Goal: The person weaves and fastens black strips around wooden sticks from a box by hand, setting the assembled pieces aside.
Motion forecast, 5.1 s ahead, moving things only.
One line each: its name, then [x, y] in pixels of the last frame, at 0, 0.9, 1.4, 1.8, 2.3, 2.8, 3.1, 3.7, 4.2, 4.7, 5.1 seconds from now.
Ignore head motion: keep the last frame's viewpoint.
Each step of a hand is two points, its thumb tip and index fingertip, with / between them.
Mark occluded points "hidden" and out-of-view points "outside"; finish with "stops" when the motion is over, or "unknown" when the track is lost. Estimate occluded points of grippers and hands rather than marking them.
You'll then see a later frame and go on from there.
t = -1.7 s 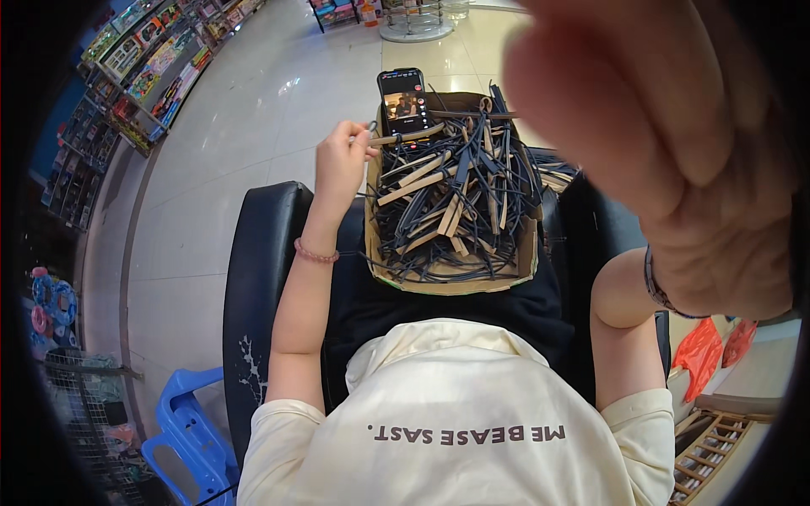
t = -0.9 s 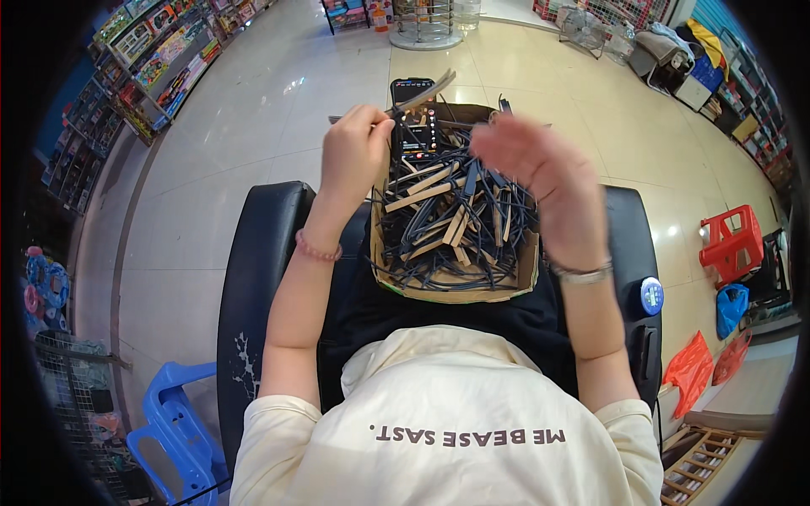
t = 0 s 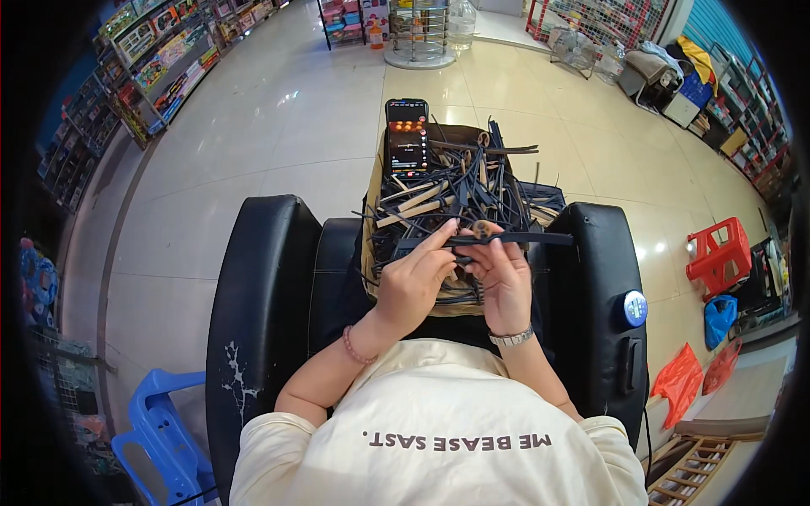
knotted bundle of black and tan strips: [481, 239] [458, 265] [472, 258] [466, 259] [471, 260] [471, 258] [473, 262] [465, 270] stops
left hand: [448, 262]/[449, 257] [448, 256]/[443, 250] [455, 253]/[448, 253] [455, 256]/[455, 260] [463, 262]/[470, 273] [461, 259]/[469, 266] [456, 271]/[472, 261] [457, 262]/[455, 258] [458, 272]/[449, 265] [461, 278]/[454, 270] [471, 280]/[463, 253]
right hand: [495, 240]/[483, 226] [456, 276]/[459, 254] [472, 272]/[485, 250] [464, 271]/[473, 256] [477, 268]/[472, 254] [474, 262]/[466, 246] [476, 266]/[467, 258] [461, 273]/[456, 264] [461, 273]/[454, 263] [462, 279]/[457, 274] [466, 279]/[461, 267]

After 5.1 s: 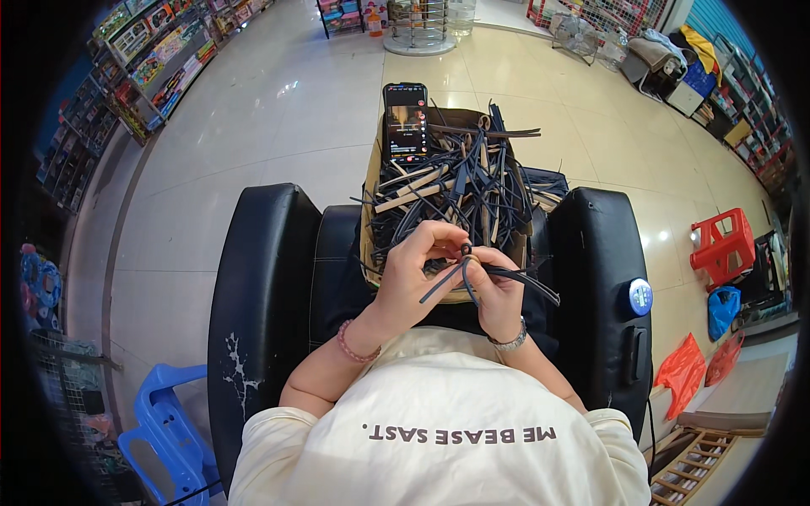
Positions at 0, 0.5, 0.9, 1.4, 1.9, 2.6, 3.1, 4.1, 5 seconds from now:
knotted bundle of black and tan strips: [467, 258] [468, 261] [472, 259] [473, 264] [460, 274] [459, 273] [455, 275] [457, 274] [466, 265]
left hand: [471, 267]/[464, 239] [462, 267]/[457, 260] [471, 265]/[465, 248] [467, 265]/[467, 248] [457, 254]/[470, 260] [460, 245]/[472, 255] [402, 155]/[408, 133] [424, 212]/[433, 208] [456, 263]/[470, 244]
right hand: [467, 265]/[461, 253] [463, 266]/[459, 258] [470, 266]/[466, 257] [471, 265]/[466, 257] [460, 278]/[451, 272] [460, 278]/[450, 270] [453, 280]/[445, 271] [458, 277]/[447, 269] [472, 270]/[457, 266]

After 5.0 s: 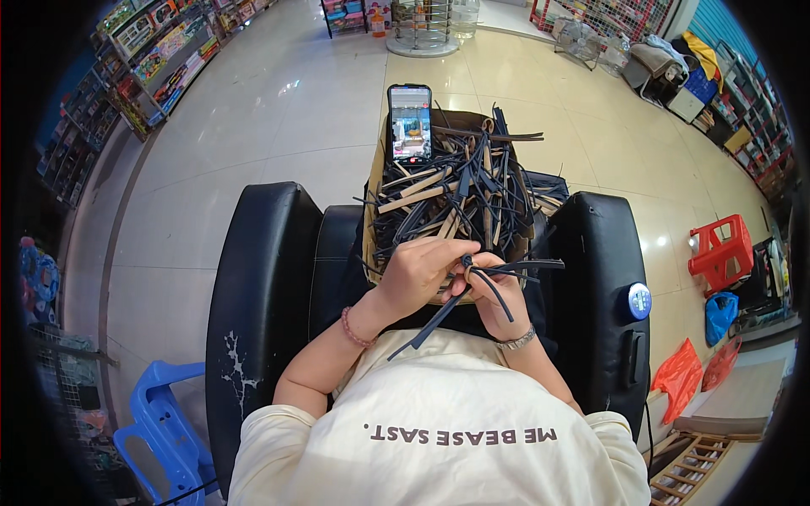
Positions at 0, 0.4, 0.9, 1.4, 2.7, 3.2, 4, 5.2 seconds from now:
knotted bundle of black and tan strips: [468, 267] [472, 267] [472, 262] [474, 269] [497, 259] [492, 260] [474, 267] [464, 279]
left hand: [458, 265]/[473, 246] [465, 273]/[485, 251] [465, 266]/[475, 242] [469, 267]/[480, 252] [453, 283]/[454, 278] [484, 271]/[484, 263] [457, 262]/[459, 258] [449, 240]/[445, 236]
right hand: [474, 272]/[459, 267] [472, 267]/[461, 259] [472, 268]/[468, 261] [473, 269]/[472, 252] [502, 246]/[488, 245] [496, 247]/[489, 249] [477, 260]/[467, 267] [457, 276]/[461, 261]

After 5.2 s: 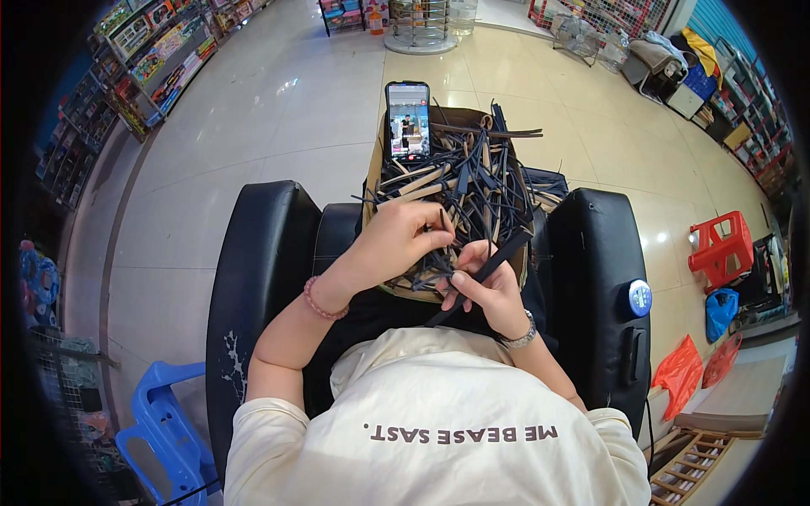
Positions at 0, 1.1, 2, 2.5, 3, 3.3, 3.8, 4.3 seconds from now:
knotted bundle of black and tan strips: [463, 277] [442, 311] [451, 293] [457, 290] [463, 277] [474, 267] [464, 270] [462, 272]
left hand: [447, 238]/[444, 234] [446, 309]/[460, 298] [438, 288]/[442, 282] [439, 292]/[443, 289] [449, 277]/[445, 271] [433, 280]/[432, 278] [422, 249]/[425, 228] [456, 264]/[452, 258]
right hand: [456, 274]/[461, 259] [436, 317]/[428, 317] [445, 293]/[433, 254] [447, 293]/[437, 254] [457, 280]/[452, 245] [476, 261]/[470, 234] [465, 270]/[463, 237] [460, 272]/[457, 238]

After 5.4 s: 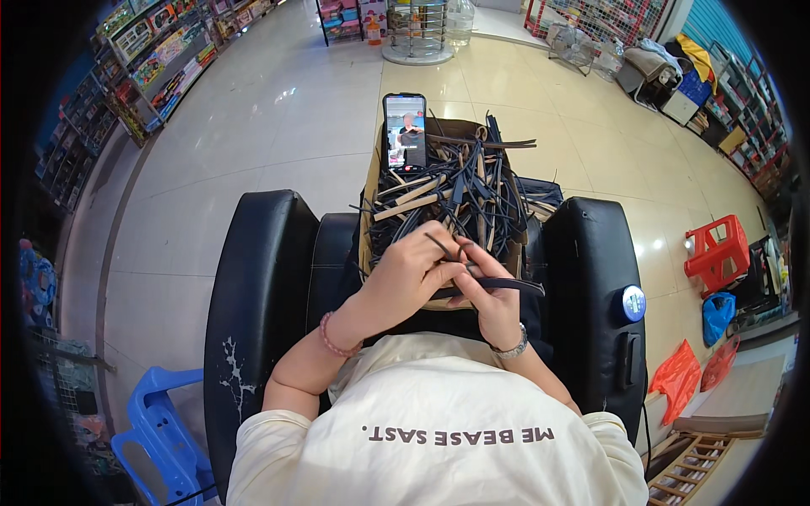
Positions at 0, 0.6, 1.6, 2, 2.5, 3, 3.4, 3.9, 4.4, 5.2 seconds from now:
knotted bundle of black and tan strips: [464, 271] [472, 274] [466, 277] [460, 278] [457, 281] [456, 276] [451, 276] [460, 284] [460, 288] [455, 304]
left hand: [454, 261]/[455, 259] [450, 283]/[443, 283] [448, 276]/[447, 277] [440, 267]/[443, 265] [442, 267]/[448, 265] [433, 260]/[429, 254] [436, 270]/[432, 274] [449, 280]/[452, 271] [436, 274]/[449, 260] [436, 309]/[439, 306]
right hand: [459, 274]/[463, 237] [472, 275]/[475, 232] [463, 284]/[475, 241] [461, 290]/[462, 250] [461, 290]/[451, 252] [462, 282]/[454, 236] [456, 286]/[441, 247] [463, 288]/[449, 251] [466, 292]/[453, 251] [462, 314]/[436, 270]

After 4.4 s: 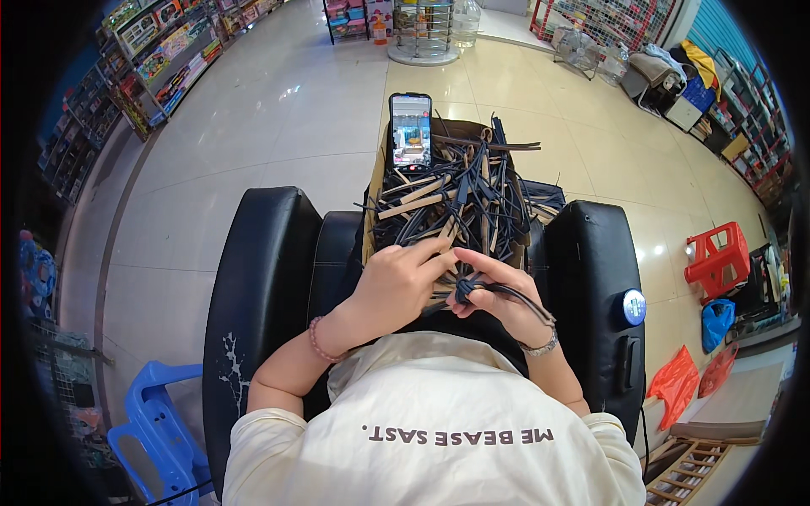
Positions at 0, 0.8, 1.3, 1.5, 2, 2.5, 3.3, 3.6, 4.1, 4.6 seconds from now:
knotted bundle of black and tan strips: [463, 288] [457, 304] [455, 283] [460, 274] [466, 273] [473, 264] [461, 245] [468, 234] [474, 249] [472, 249]
left hand: [439, 273]/[453, 260] [439, 308]/[442, 306] [449, 276]/[444, 280] [448, 279]/[437, 269] [459, 263]/[459, 246] [459, 250]/[446, 240] [457, 244]/[453, 240] [466, 250]/[462, 242] [468, 270]/[469, 261] [474, 283]/[458, 266]
right hand: [469, 293]/[456, 251] [464, 314]/[439, 270] [466, 283]/[450, 247] [467, 276]/[454, 247] [467, 273]/[461, 249] [497, 247]/[466, 241] [520, 257]/[556, 222] [482, 263]/[488, 249] [484, 254]/[483, 253] [471, 240]/[478, 255]

